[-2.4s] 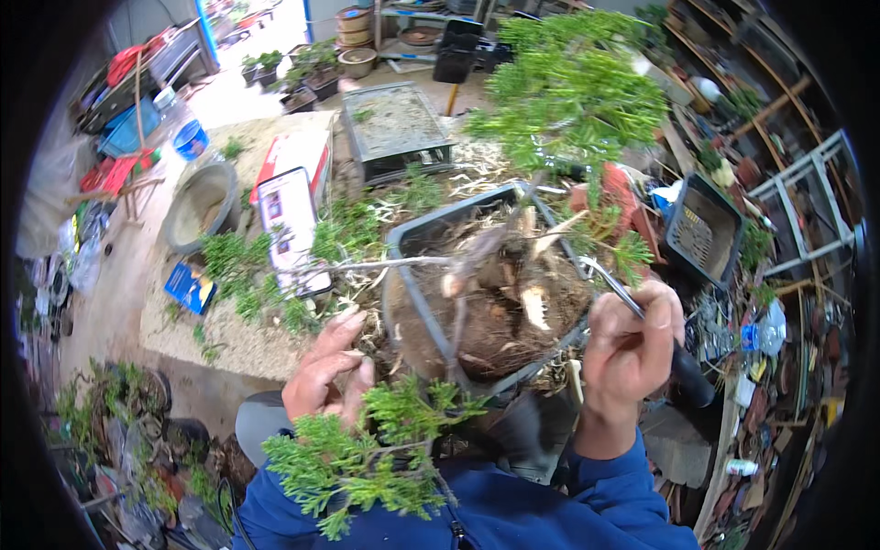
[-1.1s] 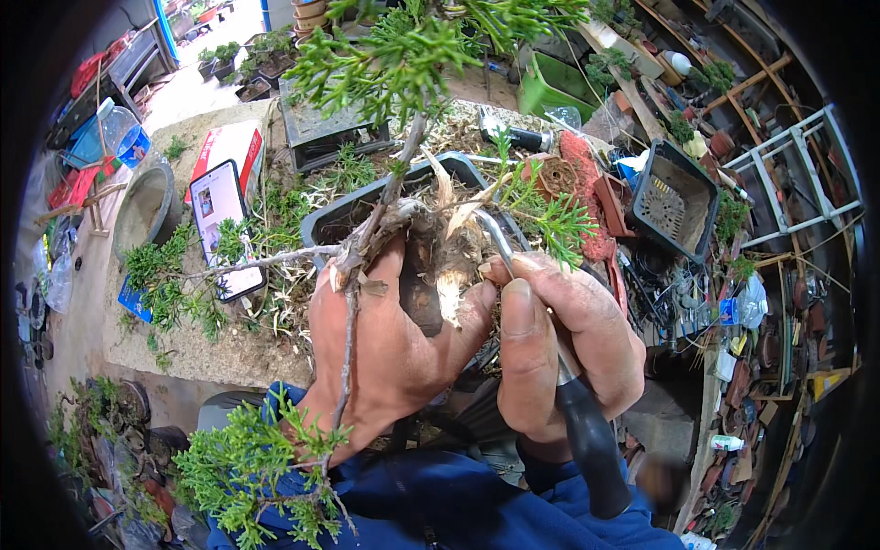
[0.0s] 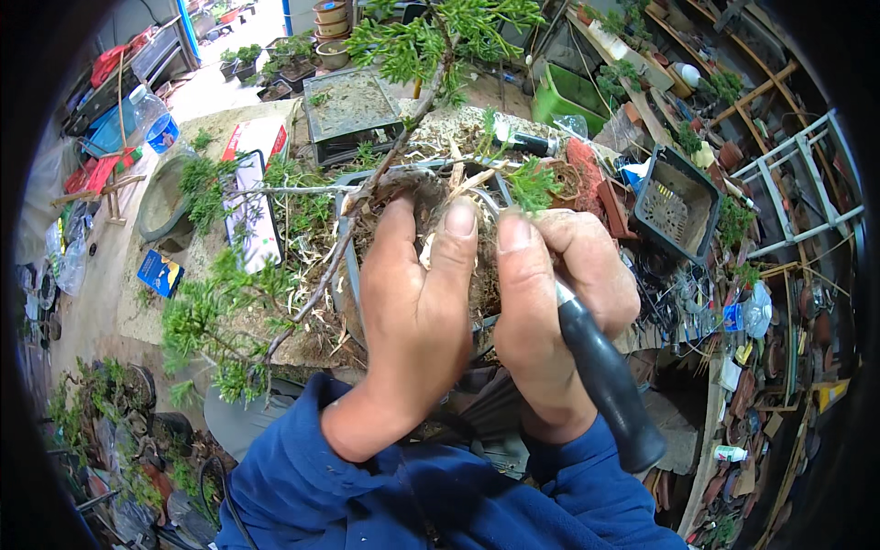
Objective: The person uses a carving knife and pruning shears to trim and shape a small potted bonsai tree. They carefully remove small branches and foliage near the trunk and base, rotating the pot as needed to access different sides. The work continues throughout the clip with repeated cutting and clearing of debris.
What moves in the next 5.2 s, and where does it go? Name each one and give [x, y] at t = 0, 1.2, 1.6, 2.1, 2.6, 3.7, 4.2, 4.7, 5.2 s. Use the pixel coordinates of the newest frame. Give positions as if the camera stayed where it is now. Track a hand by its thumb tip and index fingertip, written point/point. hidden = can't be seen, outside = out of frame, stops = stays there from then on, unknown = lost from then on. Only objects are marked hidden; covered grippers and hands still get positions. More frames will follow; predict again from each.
black-handled carving knife: [569, 308] [601, 310] [553, 329] [562, 328] [614, 175] [607, 196] [594, 144] [650, 195] [593, 264]
left hand: [465, 210]/[457, 208] [459, 240]/[447, 186] [455, 232]/[450, 183] [444, 195]/[454, 237] [458, 196]/[454, 222] [469, 222]/[455, 215] [458, 206]/[443, 215] [483, 249]/[444, 200] [472, 224]/[455, 205]
right hand: [512, 220]/[522, 233] [553, 237]/[527, 228] [506, 261]/[508, 243] [502, 254]/[506, 254] [536, 172]/[519, 184] [508, 186]/[503, 213] [503, 150]/[488, 176] [579, 159]/[546, 181] [513, 225]/[528, 241]

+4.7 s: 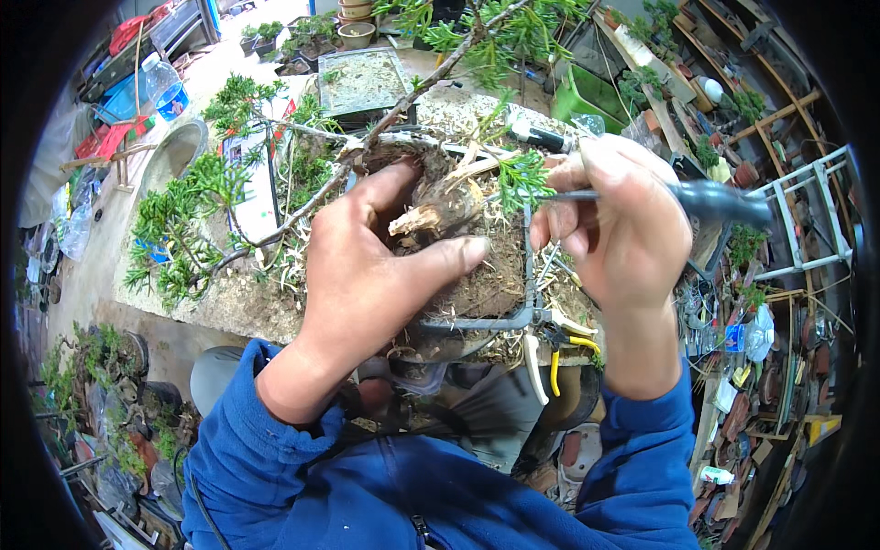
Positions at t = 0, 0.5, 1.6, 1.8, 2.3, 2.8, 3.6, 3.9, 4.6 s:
black-handled carving knife: [667, 197] [600, 264] [615, 132] [629, 165] [596, 307] [579, 333] [609, 307] [641, 135] [632, 164]
left hand: [485, 237]/[449, 184] [475, 210]/[459, 190] [494, 225]/[443, 223] [501, 252]/[453, 204] [482, 217]/[460, 194] [471, 215]/[457, 184] [471, 209]/[455, 184] [489, 201]/[472, 193] [489, 219]/[445, 213]
right hand: [594, 150]/[557, 171] [517, 213]/[532, 232] [525, 154]/[542, 179] [552, 179]/[560, 208] [547, 267]/[524, 225] [540, 271]/[525, 242] [538, 235]/[523, 233] [540, 122]/[515, 162] [542, 165]/[536, 194]

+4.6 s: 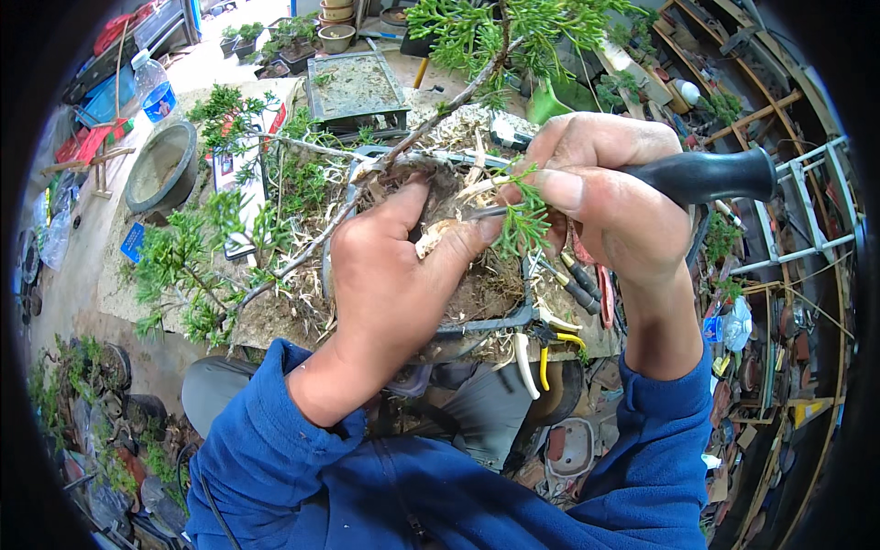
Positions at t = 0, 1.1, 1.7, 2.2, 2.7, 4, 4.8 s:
black-handled carving knife: [630, 179] [642, 212] [588, 97] [633, 163] [620, 296] [457, 439] [462, 444]
left hand: [490, 224]/[446, 218] [479, 219]/[463, 204] [478, 212]/[453, 218] [486, 234]/[447, 209] [350, 253]/[347, 294] [228, 245]/[223, 237] [240, 258]/[227, 244]
right hand: [551, 178]/[543, 203] [566, 177]/[538, 195] [516, 105]/[498, 127] [545, 178]/[555, 209] [581, 295]/[580, 273] [415, 448]/[415, 438] [427, 459]/[431, 451]

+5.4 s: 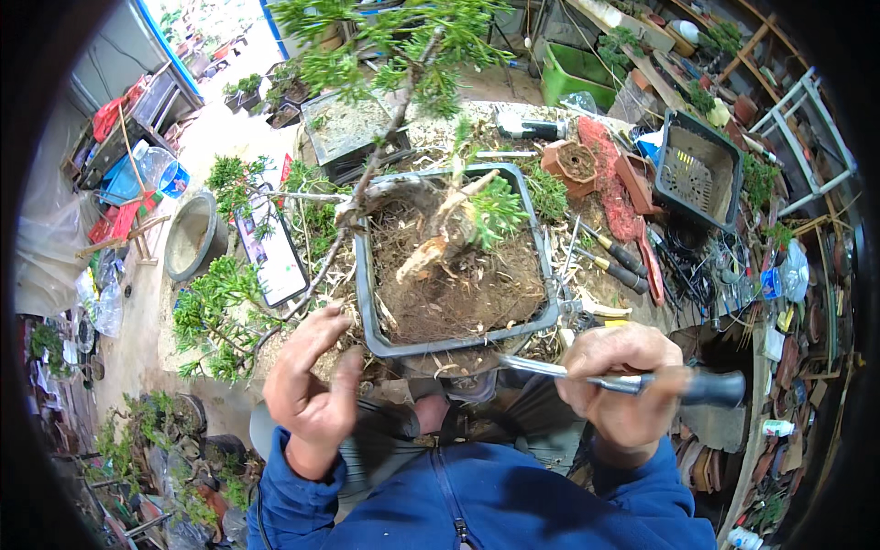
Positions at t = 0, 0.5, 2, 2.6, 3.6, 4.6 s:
black-handled carving knife: [630, 384] [597, 337] [585, 260] [588, 267] [599, 270] [571, 284]
left hand: [355, 350]/[335, 329] [448, 283]/[394, 209] [536, 275]/[468, 192] [530, 288]/[458, 207] [536, 283]/[449, 189] [526, 297]/[449, 203]
right hand: [693, 380]/[566, 371] [555, 339]/[556, 311] [604, 249]/[587, 239] [592, 274]/[580, 255] [636, 263]/[594, 251] [595, 261]/[571, 263]

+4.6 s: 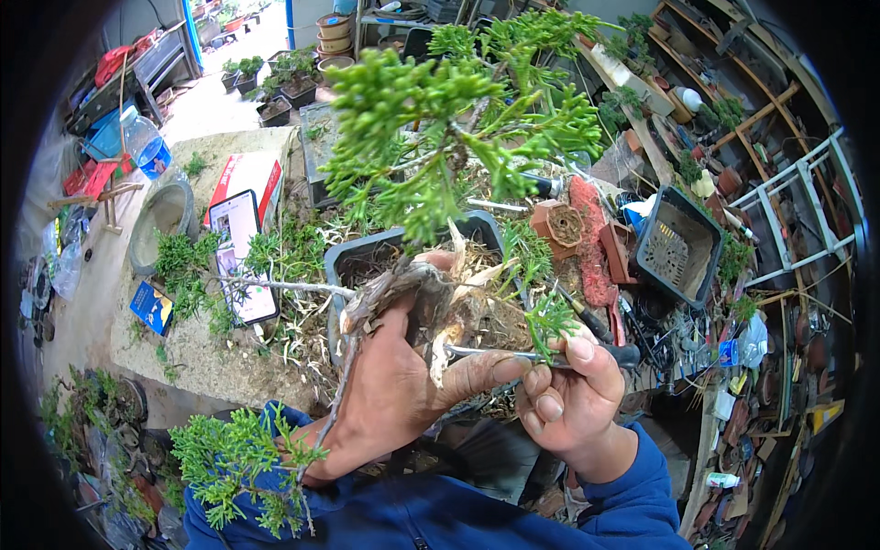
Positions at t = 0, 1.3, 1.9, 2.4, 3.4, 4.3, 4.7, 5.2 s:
black-handled carving knife: [553, 359] [549, 392] [584, 316] [570, 379] [569, 376] [571, 368] [592, 322] [577, 373]
left hand: [513, 373]/[444, 258] [522, 362]/[458, 264] [525, 337]/[483, 274] [518, 338]/[450, 263] [514, 341]/[454, 259] [515, 335]/[460, 269] [525, 343]/[471, 269] [512, 346]/[458, 262]
right hand: [578, 339]/[557, 341] [534, 400]/[542, 391] [593, 312]/[569, 303] [533, 387]/[542, 371] [551, 393]/[563, 369] [556, 369]/[558, 355] [597, 327]/[580, 318] [543, 374]/[553, 356]

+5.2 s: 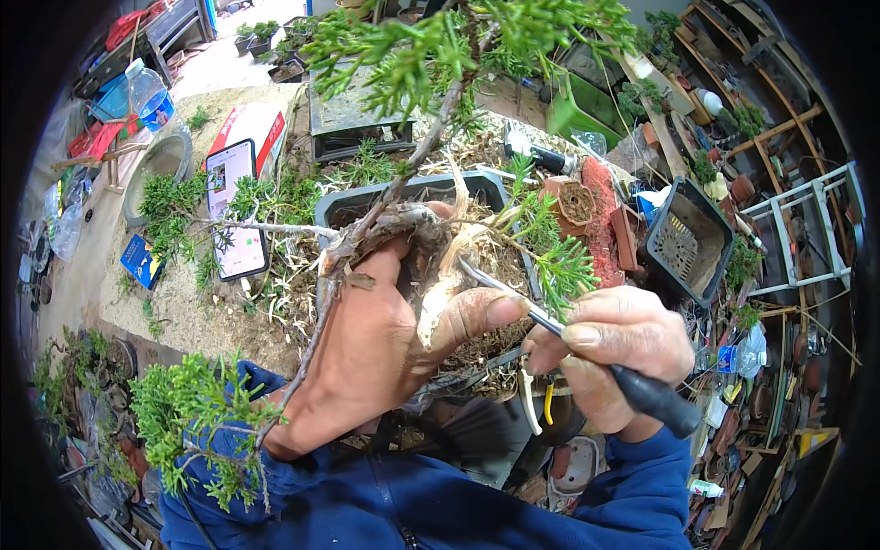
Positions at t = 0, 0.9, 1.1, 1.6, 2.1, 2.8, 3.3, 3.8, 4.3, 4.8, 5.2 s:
black-handled carving knife: [584, 351] [601, 281] [606, 269] [581, 353] [593, 344] [575, 369] [636, 283] [645, 275] [625, 314] [578, 394] [543, 413]
left hand: [515, 315]/[461, 221] [521, 305]/[464, 219] [521, 301]/[461, 221] [508, 305]/[454, 215] [518, 307]/[461, 219] [522, 304]/[471, 217] [512, 311]/[467, 222] [485, 308]/[438, 224] [466, 311]/[441, 225] [432, 320]/[436, 222] [457, 300]/[430, 243]
right hand: [546, 350]/[561, 327] [609, 278]/[591, 271] [610, 268]/[593, 266] [538, 358]/[562, 333] [592, 356]/[593, 330] [534, 367]/[550, 339] [592, 280]/[621, 229] [581, 219]/[626, 197] [659, 310]/[628, 288] [611, 411]/[548, 358] [519, 433]/[516, 378]

